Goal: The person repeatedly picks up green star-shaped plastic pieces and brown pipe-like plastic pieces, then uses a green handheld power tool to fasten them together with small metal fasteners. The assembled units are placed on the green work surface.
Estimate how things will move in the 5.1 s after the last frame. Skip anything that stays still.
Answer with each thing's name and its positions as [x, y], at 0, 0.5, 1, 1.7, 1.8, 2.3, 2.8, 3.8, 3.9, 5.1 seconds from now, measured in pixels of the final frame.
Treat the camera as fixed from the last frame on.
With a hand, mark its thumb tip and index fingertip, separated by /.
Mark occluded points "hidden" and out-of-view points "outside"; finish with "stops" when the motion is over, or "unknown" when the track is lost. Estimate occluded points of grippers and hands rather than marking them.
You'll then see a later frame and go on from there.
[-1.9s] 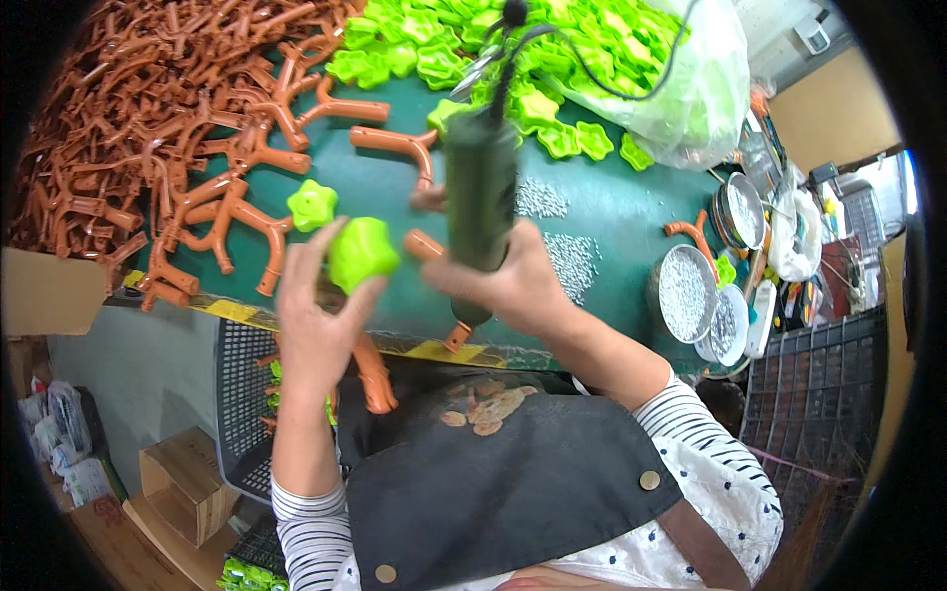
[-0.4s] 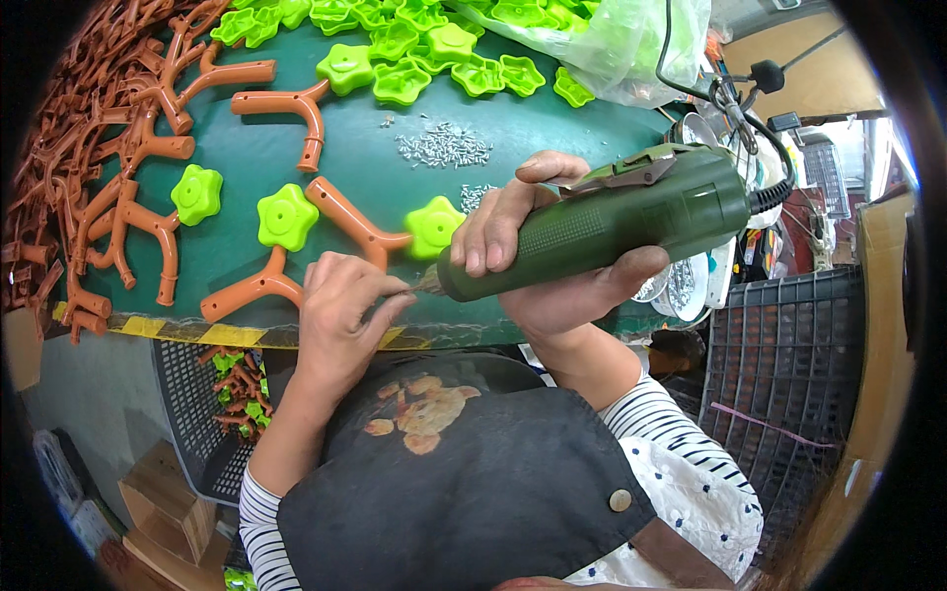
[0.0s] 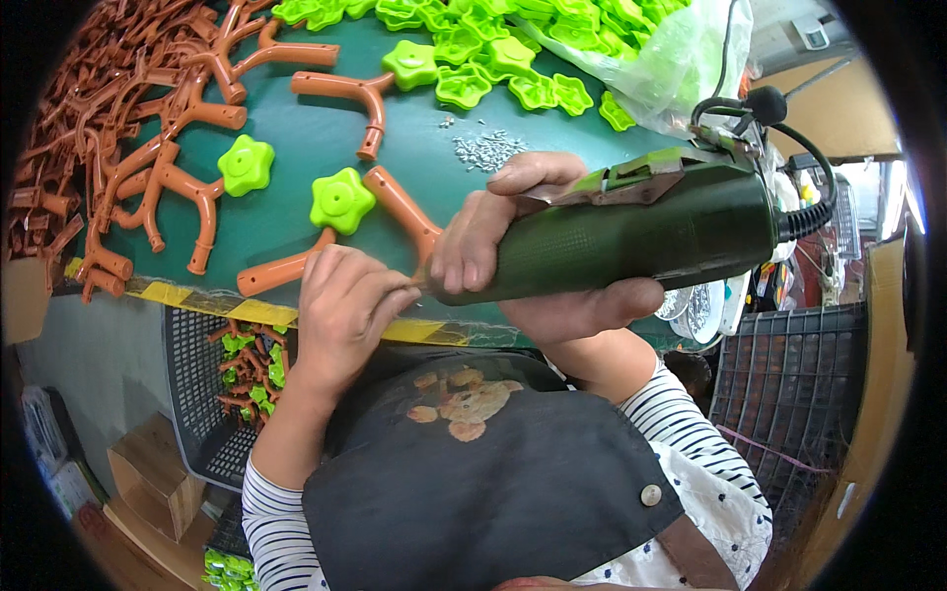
green electric screwdriver: [614, 229] [411, 209] [337, 277] [477, 316] [466, 330] [455, 345] [583, 262] [635, 252] [637, 247] [490, 265]
brown branch pipe with green star: [323, 254] [321, 257] [334, 233] [325, 252] [328, 253] [330, 248] [332, 288] hidden hidden hidden
brown branch pipe with green star: [425, 236] [425, 236] [425, 236] [425, 236] [425, 236] [425, 236] [425, 236] [425, 264] stops
left hand: [404, 294]/[396, 282] [297, 279]/[280, 270] [310, 282]/[304, 256] [371, 325]/[359, 308] [372, 328]/[366, 296] [364, 324]/[366, 281] [345, 242]/[323, 191] [397, 280]/[412, 244] [406, 289]/[418, 250] [403, 278]/[407, 251]
right hand: [692, 313]/[488, 157] [352, 343]/[292, 173] [295, 384]/[252, 251] [517, 427]/[349, 269] [461, 429]/[345, 285] [395, 393]/[335, 311] [626, 319]/[488, 213] [683, 312]/[556, 191] [691, 305]/[558, 183] [436, 339]/[387, 214]

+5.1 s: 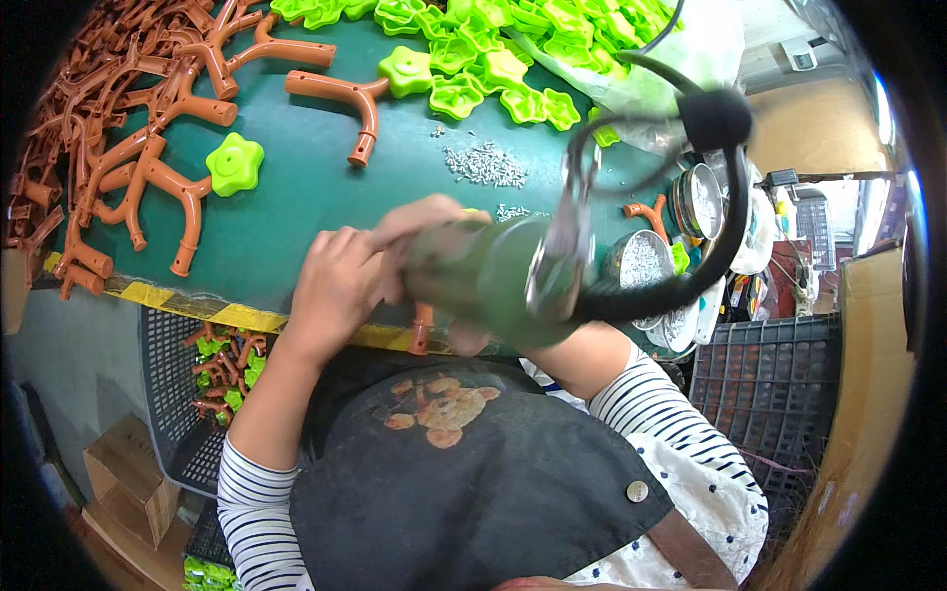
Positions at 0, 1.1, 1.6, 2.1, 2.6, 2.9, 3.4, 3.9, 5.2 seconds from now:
green electric screwdriver: [481, 276] [632, 298] [606, 360] [538, 421] [635, 236] [622, 204] [642, 247] [626, 259] [626, 210]
brown branch pipe with green star: [414, 273] [405, 268] [401, 270] [398, 262] [397, 252] [405, 246] [411, 248] [406, 252] [307, 302]
left hand: [386, 285]/[391, 259] [430, 319]/[428, 306] [433, 339]/[440, 296] [424, 332]/[439, 298] [436, 315]/[429, 299] [441, 298]/[436, 284] [456, 277]/[457, 259] [416, 291]/[413, 282] [255, 339]/[237, 301]
right hand: [429, 349]/[378, 223] [669, 365]/[548, 230] [594, 431]/[492, 296] [481, 387]/[443, 363] [623, 247]/[598, 173] [592, 204]/[589, 151] [665, 267]/[595, 190] [619, 308]/[524, 195] [700, 241]/[582, 115]

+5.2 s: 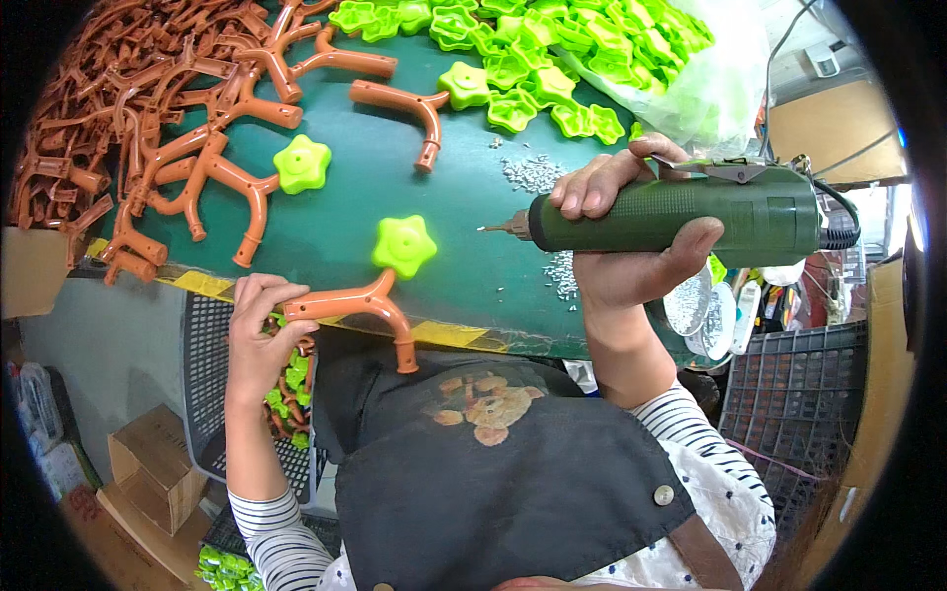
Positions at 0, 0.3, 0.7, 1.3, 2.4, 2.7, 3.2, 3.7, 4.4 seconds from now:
green electric screwdriver: [673, 214] [657, 215] [636, 202] [671, 217] [602, 212] [524, 243] [633, 185] [663, 240] [623, 267]
brown branch pipe with green star: [374, 295] [327, 326] hidden hidden hidden hidden hidden hidden hidden
brown branch pipe with green star: [257, 189] [257, 189] [257, 189] [327, 245] [410, 274] [411, 274] [409, 277] [467, 275] [464, 277]
left hand: [314, 331]/[300, 293] [270, 358]/[253, 321] [172, 301]/[164, 271] [366, 253]/[352, 193] [453, 271]/[422, 241] [458, 270]/[426, 246] [450, 274]/[421, 239] [472, 274]/[468, 235] [450, 293]/[452, 269]
right hand: [735, 240]/[636, 132] [710, 234]/[612, 139] [696, 211]/[593, 132] [717, 231]/[633, 156] [533, 279]/[490, 161] [445, 311]/[426, 213] [644, 211]/[542, 149] [666, 268]/[592, 198] [548, 332]/[512, 223]

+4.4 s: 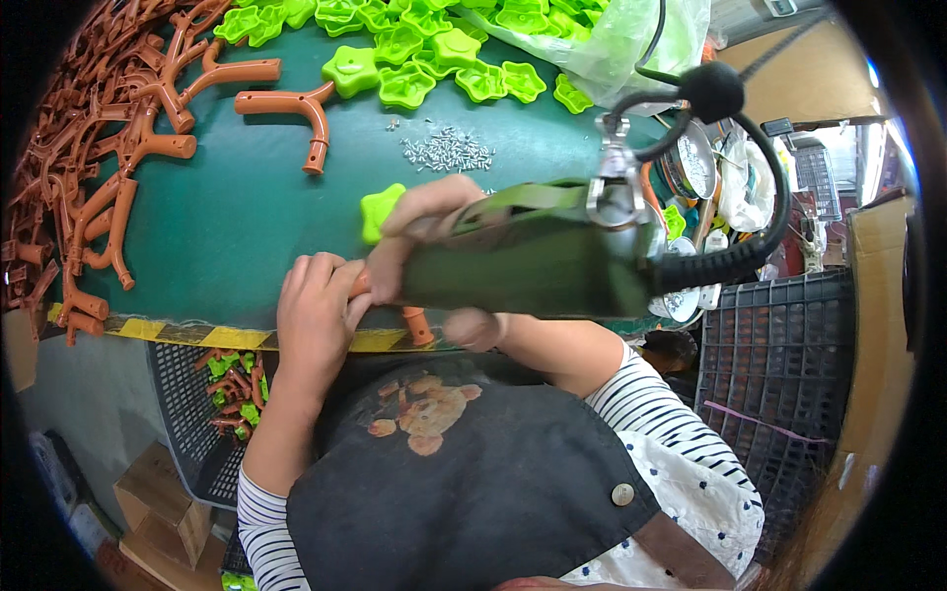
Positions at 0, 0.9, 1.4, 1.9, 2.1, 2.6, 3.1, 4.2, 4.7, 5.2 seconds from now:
green electric screwdriver: [525, 254] [591, 214] [632, 233] [629, 241] [630, 243] [630, 257] [630, 281] [634, 261] [511, 290] [413, 310]
brown branch pipe with green star: [377, 276] [390, 251] [387, 254] [387, 254] [386, 253] [389, 254] [390, 252] [385, 250] [370, 271] [381, 258]
left hand: [367, 295]/[363, 271] [420, 289]/[416, 260] [431, 275]/[429, 265] [431, 280]/[433, 266] [433, 281]/[433, 271] [434, 286]/[434, 279] [441, 303]/[441, 298] [429, 277]/[430, 268] [354, 311]/[348, 297] [346, 311]/[334, 289]
right hand: [433, 348]/[385, 221] [573, 254]/[515, 173] [659, 274]/[549, 170] [657, 283]/[554, 182] [658, 287]/[552, 186] [615, 317]/[527, 198] [612, 346]/[516, 228] [656, 310]/[548, 185] [469, 401]/[359, 227] [353, 421]/[301, 281]

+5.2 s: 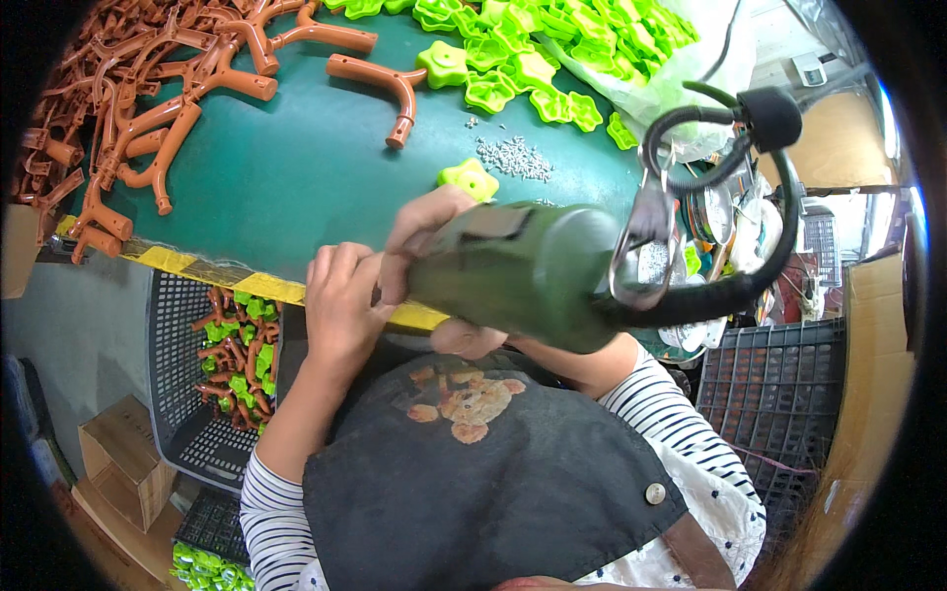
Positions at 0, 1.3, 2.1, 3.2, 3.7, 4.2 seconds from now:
green electric screwdriver: [511, 270] [641, 204] [659, 203] [620, 153] [649, 154] [576, 216]
brown branch pipe with green star: [432, 244] [390, 86] [438, 246] [431, 249] [439, 238] [439, 248]
left hand: [388, 288]/[384, 263] [370, 86]/[389, 64] [455, 267]/[459, 242] [459, 242]/[437, 213] [440, 249]/[425, 201] [415, 267]/[417, 237]
right hand: [433, 371]/[393, 231] [654, 220]/[576, 167] [685, 233]/[584, 150] [571, 216]/[507, 107] [644, 212]/[530, 109] [501, 285]/[455, 194]

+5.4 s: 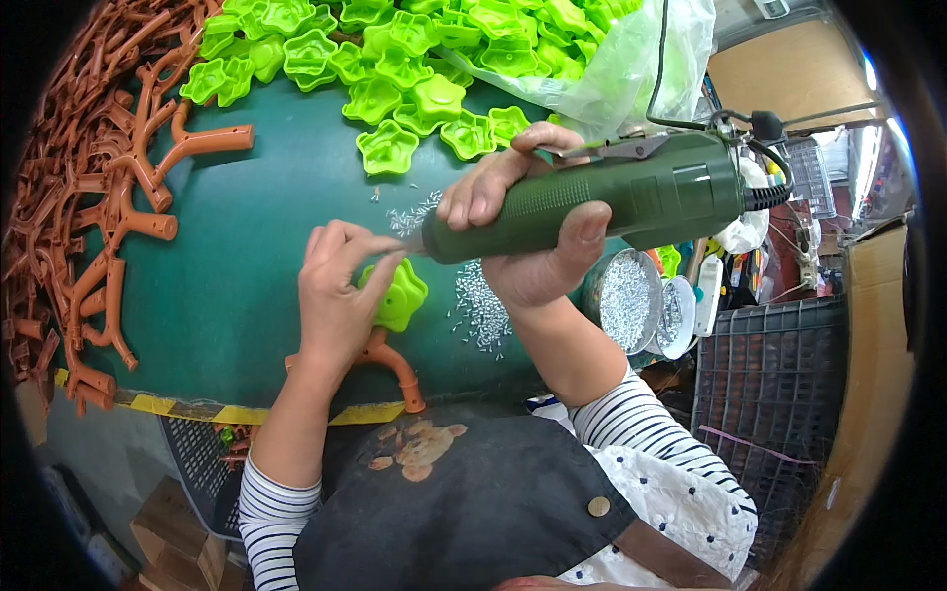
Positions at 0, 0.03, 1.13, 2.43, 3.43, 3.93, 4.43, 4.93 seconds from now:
green electric screwdriver: [592, 199] [591, 207] [662, 263] [454, 251] [611, 235] [577, 249] [612, 290] [604, 408]
brown branch pipe with green star: [373, 343] [373, 343] [374, 347] [360, 323] [366, 335] [376, 338] [388, 341] [387, 335]
left hand: [391, 257]/[391, 244] [391, 262]/[391, 250] [401, 310]/[365, 260] [401, 306]/[395, 271] [391, 311]/[352, 254] [394, 327]/[352, 273] [411, 341]/[405, 330] [418, 384]/[429, 364]
right hand: [618, 217]/[513, 121] [615, 227]/[511, 129] [679, 302]/[570, 188] [367, 363]/[356, 246] [586, 241]/[548, 177] [525, 294]/[484, 218] [598, 341]/[516, 232] [556, 484]/[518, 376]

